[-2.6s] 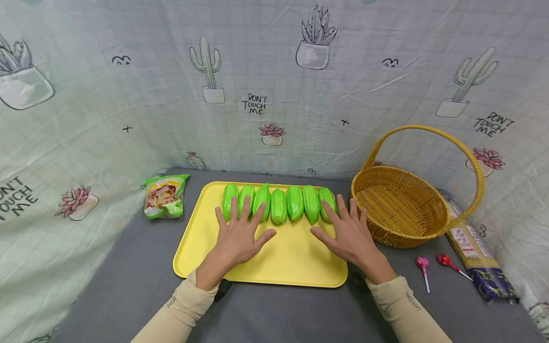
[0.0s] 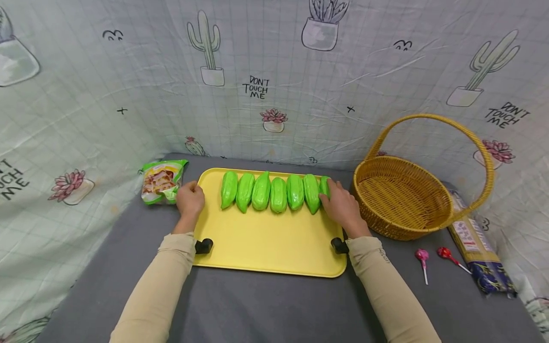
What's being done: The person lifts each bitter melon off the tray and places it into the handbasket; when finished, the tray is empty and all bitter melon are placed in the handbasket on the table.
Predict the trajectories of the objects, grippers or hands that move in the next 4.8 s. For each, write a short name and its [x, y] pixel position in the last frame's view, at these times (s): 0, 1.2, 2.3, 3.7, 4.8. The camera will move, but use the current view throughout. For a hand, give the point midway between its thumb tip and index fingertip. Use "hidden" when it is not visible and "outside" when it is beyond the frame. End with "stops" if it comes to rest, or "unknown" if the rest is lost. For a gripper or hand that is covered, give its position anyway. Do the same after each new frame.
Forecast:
green bitter melon: [325, 190] [329, 179] [358, 174] [402, 190] [400, 196]
right hand: [323, 187] [325, 177] [358, 170] [404, 183] [402, 189]

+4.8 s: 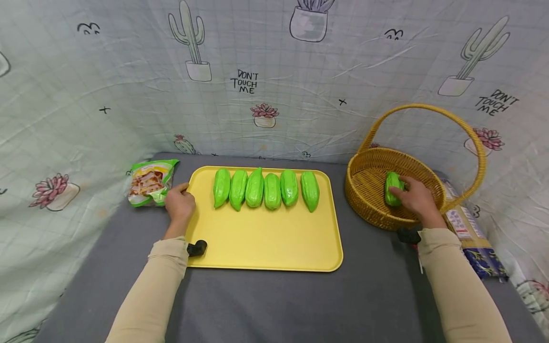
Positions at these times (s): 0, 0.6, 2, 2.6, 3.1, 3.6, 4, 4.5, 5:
green bitter melon: [310, 191] [310, 191] [310, 191] [310, 191] [309, 190] [308, 190] [309, 189] [312, 185] [318, 178]
right hand: [396, 181] [396, 179] [339, 168] [311, 178] [306, 180] [303, 182] [304, 181] [307, 177] [314, 171]

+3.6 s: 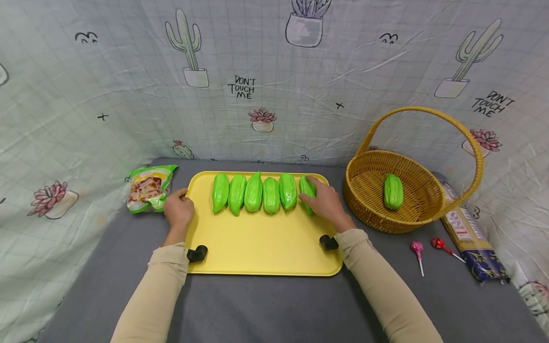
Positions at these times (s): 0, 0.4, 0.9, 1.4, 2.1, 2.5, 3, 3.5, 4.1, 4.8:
green bitter melon: [307, 193] [308, 193] [311, 189] [317, 182] [329, 174] [344, 170] [361, 171] [370, 175] [370, 183] [383, 188]
right hand: [301, 185] [302, 184] [306, 180] [312, 174] [324, 166] [342, 162] [359, 162] [368, 166] [368, 173] [381, 178]

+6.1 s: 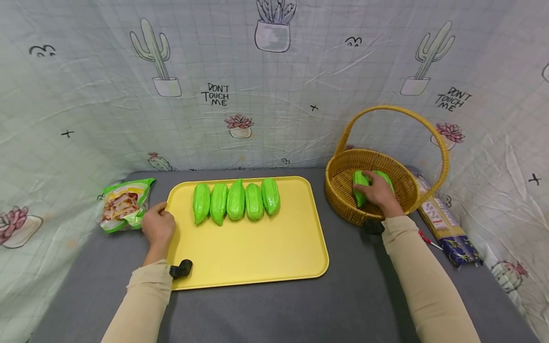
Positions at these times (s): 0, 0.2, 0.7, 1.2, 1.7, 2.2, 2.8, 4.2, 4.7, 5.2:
right hand: [358, 178] [358, 178] [359, 176] [355, 167] [341, 156] [316, 158] [293, 171] [268, 186] [265, 187] [261, 189]

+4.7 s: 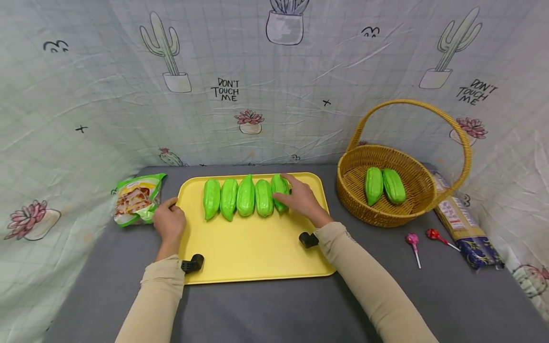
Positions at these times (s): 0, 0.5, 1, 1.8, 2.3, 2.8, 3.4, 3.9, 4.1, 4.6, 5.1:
green bitter melon: [280, 192] [278, 193] [279, 193] [283, 188] [287, 182] [301, 179] [311, 172] [321, 167] [324, 167] [334, 166] [346, 164]
right hand: [275, 184] [271, 186] [272, 187] [277, 181] [282, 177] [296, 172] [307, 167] [317, 162] [321, 161] [331, 159] [344, 157]

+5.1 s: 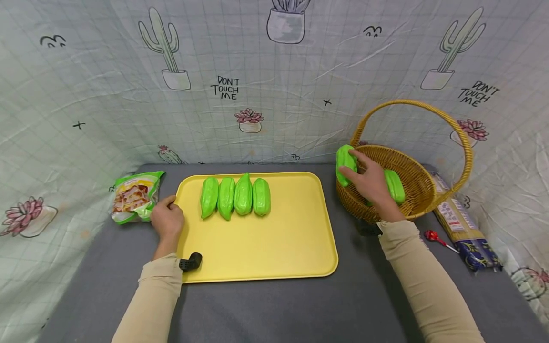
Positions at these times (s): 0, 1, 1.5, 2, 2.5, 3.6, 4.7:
green bitter melon: [346, 165] [351, 177] [356, 179] [360, 180] [363, 183] stops
right hand: [344, 158] [348, 170] [352, 171] [357, 173] [360, 176] [362, 174] [345, 158]

